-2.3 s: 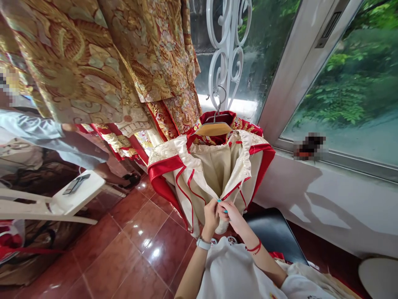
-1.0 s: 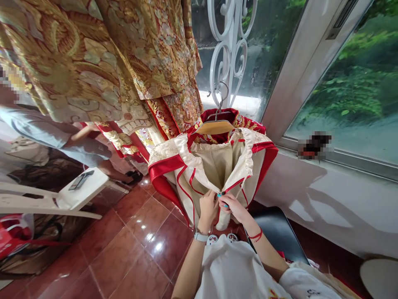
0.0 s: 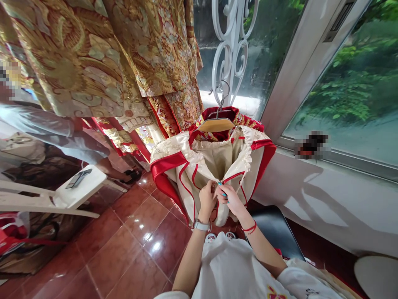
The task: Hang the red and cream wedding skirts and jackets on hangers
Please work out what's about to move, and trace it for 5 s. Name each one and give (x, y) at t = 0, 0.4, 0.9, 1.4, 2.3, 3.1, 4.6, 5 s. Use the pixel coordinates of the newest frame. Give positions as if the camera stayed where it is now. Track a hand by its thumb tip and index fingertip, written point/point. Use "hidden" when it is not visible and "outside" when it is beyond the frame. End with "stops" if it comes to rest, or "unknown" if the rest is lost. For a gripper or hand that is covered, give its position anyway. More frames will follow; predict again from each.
left hand: (217, 186)/(218, 188) (219, 188)/(221, 192) (207, 157)/(204, 149) (222, 143)/(226, 137) (223, 178)/(220, 173) (221, 184)/(222, 179) (222, 187)/(222, 182) (221, 188)/(223, 185)
right hand: (216, 184)/(223, 195) (216, 181)/(225, 192) (245, 162)/(250, 166) (231, 139)/(235, 148) (225, 174)/(220, 170) (227, 179)/(223, 177) (228, 182)/(222, 180) (230, 175)/(223, 177)

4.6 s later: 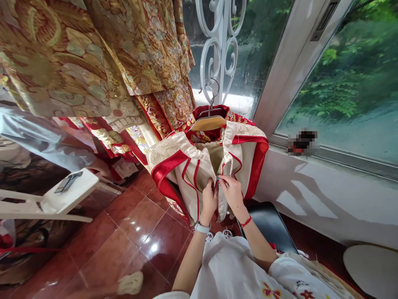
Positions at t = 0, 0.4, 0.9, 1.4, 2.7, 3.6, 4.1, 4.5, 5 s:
left hand: (216, 186)/(216, 181) (215, 187)/(217, 184) (218, 175)/(216, 175) (215, 177)/(217, 178) (211, 180)/(212, 174) (180, 147)/(184, 140) (189, 145)/(193, 146) (184, 143)/(192, 139) (183, 137)/(185, 141)
right hand: (221, 181)/(215, 179) (223, 174)/(216, 176) (219, 169)/(216, 169) (221, 165)/(216, 167) (230, 168)/(229, 163) (214, 185)/(216, 198) (214, 196)/(215, 208) unknown

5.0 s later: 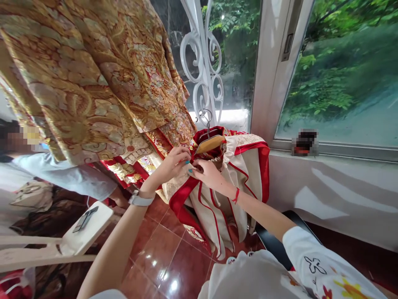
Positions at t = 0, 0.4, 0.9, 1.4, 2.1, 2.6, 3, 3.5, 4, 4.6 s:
cream skirt with red trim and drawstring: (215, 191) (209, 189) (203, 189) (208, 186) (215, 186) (219, 189) (213, 191) (212, 191) (213, 192) (211, 186)
left hand: (188, 160)/(191, 163) (177, 155)/(175, 157) (169, 151)/(165, 154) (175, 151)/(174, 153) (190, 169)/(196, 171) (203, 171)/(210, 173) (175, 175)/(170, 170) (171, 174)/(168, 168) (174, 177)/(169, 169) (230, 200)/(221, 190)
right hand: (190, 171)/(189, 170) (190, 152)/(183, 156) (182, 156)/(178, 157) unknown

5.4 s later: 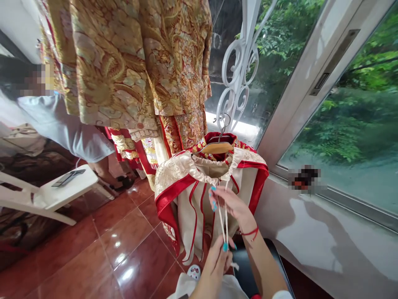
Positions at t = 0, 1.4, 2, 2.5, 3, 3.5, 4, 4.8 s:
cream skirt with red trim and drawstring: (205, 195) (209, 203) (211, 203) (213, 200) (212, 194) stops
left hand: (226, 248)/(235, 245) (217, 178)/(225, 174) (220, 177)/(226, 174) (207, 176)/(212, 166) (214, 185)/(212, 195) (138, 195)/(135, 195) unknown
right hand: (212, 186)/(211, 196) (223, 183)/(220, 190) (222, 187)/(214, 187) (222, 189)/(214, 190) (216, 191)/(213, 197) (226, 190)/(226, 186) (236, 171)/(235, 168) (239, 171)/(231, 173)

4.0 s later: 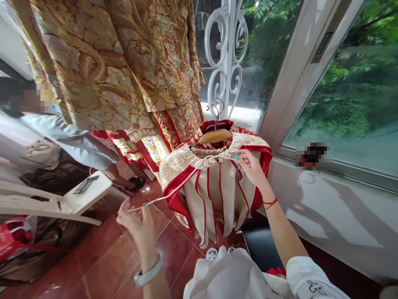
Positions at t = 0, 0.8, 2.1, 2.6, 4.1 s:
right hand: (236, 157)/(235, 155) (239, 157)/(231, 160) (213, 160)/(212, 165) (214, 167)/(212, 171) (259, 145)/(260, 136)

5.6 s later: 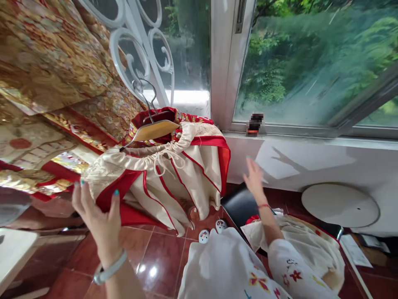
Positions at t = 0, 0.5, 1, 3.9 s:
cream skirt with red trim and drawstring: (168, 179) (168, 179) (168, 179) (192, 182)
cream and gold embroidered jacket: (311, 248) (311, 248) (256, 207) hidden
left hand: (123, 193)/(88, 180) (157, 228)/(157, 220) (198, 213)/(197, 197) unknown

